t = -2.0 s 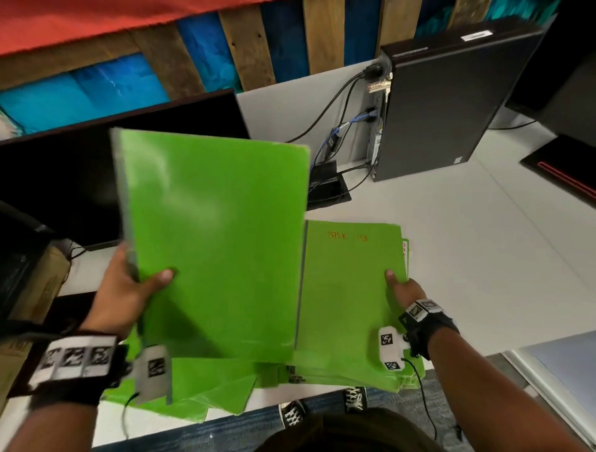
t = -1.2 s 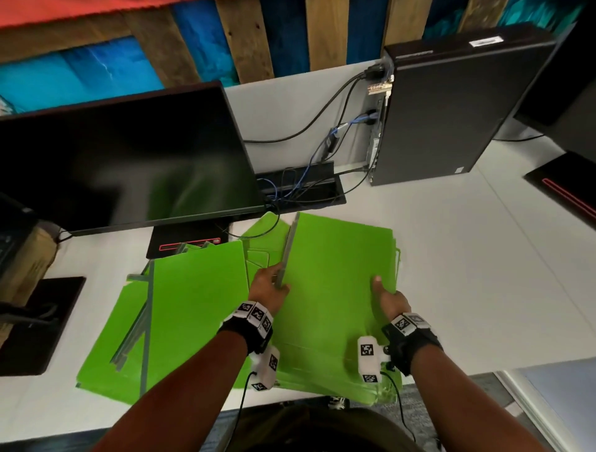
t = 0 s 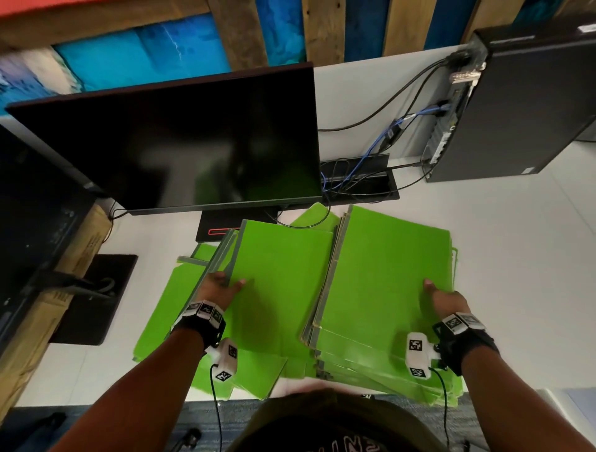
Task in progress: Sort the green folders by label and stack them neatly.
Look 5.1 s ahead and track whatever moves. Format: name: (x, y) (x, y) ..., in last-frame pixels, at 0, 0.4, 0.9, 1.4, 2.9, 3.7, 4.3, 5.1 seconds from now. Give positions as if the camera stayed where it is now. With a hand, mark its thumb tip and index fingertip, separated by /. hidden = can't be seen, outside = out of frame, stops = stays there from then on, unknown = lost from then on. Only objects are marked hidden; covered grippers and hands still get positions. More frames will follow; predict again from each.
plain green folders with grey spine: (277, 291) (273, 297) (262, 298) (295, 229) hidden hidden hidden hidden
plain green folders with grey spine: hidden hidden hidden (240, 351) (243, 288) (256, 312) (264, 312) (255, 313)
left hand: (249, 280)/(225, 282) (240, 287)/(225, 267) (224, 276)/(216, 261) (239, 225)/(240, 196) (318, 269)/(314, 246) (222, 308)/(197, 296) (240, 301)/(214, 293) (223, 303)/(199, 291)

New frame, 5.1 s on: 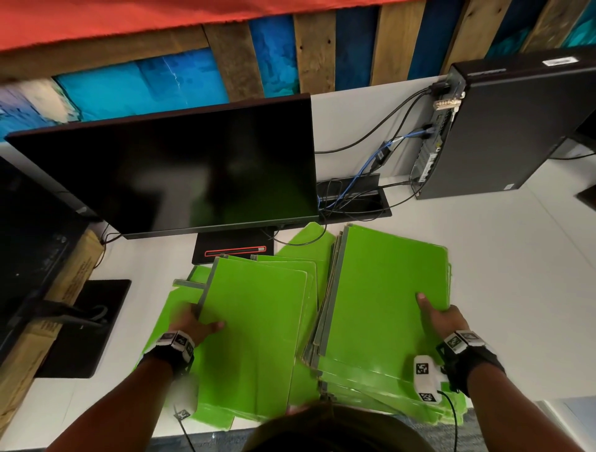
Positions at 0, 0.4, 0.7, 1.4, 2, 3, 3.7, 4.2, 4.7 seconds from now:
thick stack of green folders: (386, 315) (386, 315) (386, 314) (387, 315) (386, 315) (385, 314) (386, 314) (391, 338) (385, 325)
plain green folders with grey spine: (253, 336) (250, 334) (254, 334) (266, 328) (269, 330) (272, 328) (245, 307) (342, 232) (389, 304)
left hand: (222, 326)/(196, 315) (221, 323)/(193, 304) (228, 324)/(202, 302) (224, 311)/(209, 303) (230, 316)/(218, 302) (247, 312)/(209, 300) (210, 299)/(206, 279) (296, 247)/(282, 208) (351, 280)/(333, 264)

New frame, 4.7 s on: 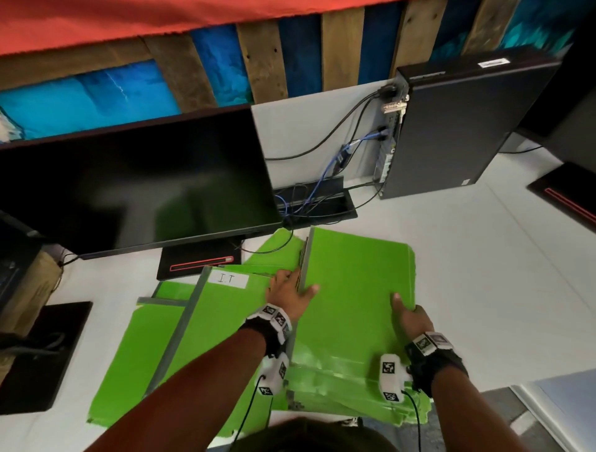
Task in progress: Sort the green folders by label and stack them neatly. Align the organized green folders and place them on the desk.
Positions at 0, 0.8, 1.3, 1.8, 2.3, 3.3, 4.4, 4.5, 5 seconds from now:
thick stack of green folders: (354, 326) (356, 318) (354, 315) (369, 326) (351, 326) (352, 318) (354, 319) (354, 318) (383, 317)
green folders with black I.T label: (219, 326) (235, 343) (213, 311) (270, 246) (346, 308) hidden hidden hidden hidden
green folders with blue I.T label: (135, 359) (135, 359) (135, 359) (135, 359) (135, 359) (182, 380) (142, 381) (139, 368) (248, 320)
left hand: (316, 285)/(299, 270) (214, 316)/(206, 320) (179, 306)/(179, 299) (218, 248)/(214, 219) (309, 288)/(286, 266) (200, 334)/(175, 313) (125, 343)/(118, 349) (106, 343)/(110, 344) (218, 311)/(219, 313)
right hand: (394, 295)/(402, 314) (396, 295)/(410, 313) (394, 292)/(410, 310) (393, 291)/(405, 310) (403, 293)/(408, 311) (388, 294)/(397, 309) (389, 294)/(401, 310) (390, 295)/(400, 310) (414, 295)/(422, 310)

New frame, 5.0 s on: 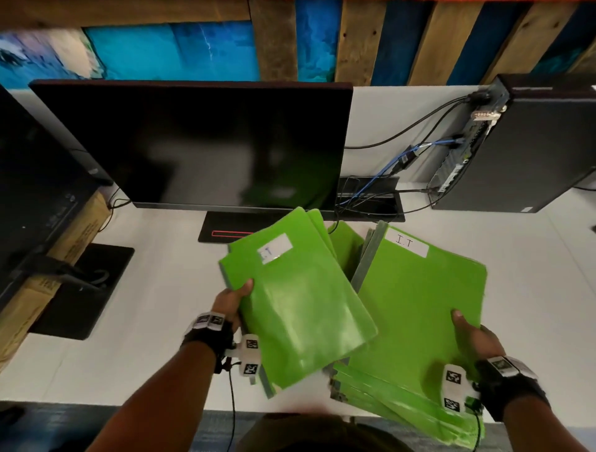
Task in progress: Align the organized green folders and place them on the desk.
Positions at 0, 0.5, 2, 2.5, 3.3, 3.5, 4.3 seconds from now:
thick stack of green folders: (414, 326) (435, 339) (412, 334) (427, 372) (408, 335) (408, 330) (377, 270)
green folders with blue I.T label: (298, 300) (372, 304) (209, 269) (511, 293) (472, 322) hidden hidden
left hand: (255, 284)/(254, 286) (310, 272)/(311, 269) (166, 244)/(155, 222) (356, 218)/(347, 196) (384, 267)/(363, 263) (386, 257)/(358, 263) (329, 267)/(302, 222)
right hand: (455, 312)/(457, 329) (459, 322)/(461, 337) (457, 322)/(463, 338) (457, 322)/(460, 339) (453, 326)/(454, 330) (461, 329)/(464, 322) (417, 289)/(426, 268)

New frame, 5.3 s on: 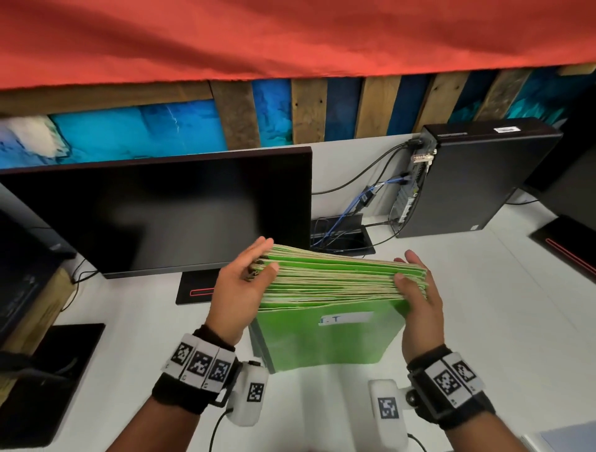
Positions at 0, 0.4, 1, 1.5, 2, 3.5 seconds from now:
thick stack of green folders: (333, 308) (333, 308) (335, 311) (334, 311) (336, 313) (490, 346)
left hand: (279, 266)/(273, 236) (274, 251)/(273, 234) (298, 282)/(271, 238) (262, 265)/(259, 244) (295, 333)/(267, 292) (452, 295)/(426, 317)
right hand: (398, 273)/(404, 254) (401, 268)/(393, 255) (402, 270)/(396, 254) (407, 278)/(393, 274) (428, 269)/(392, 274) (513, 309)/(519, 313)

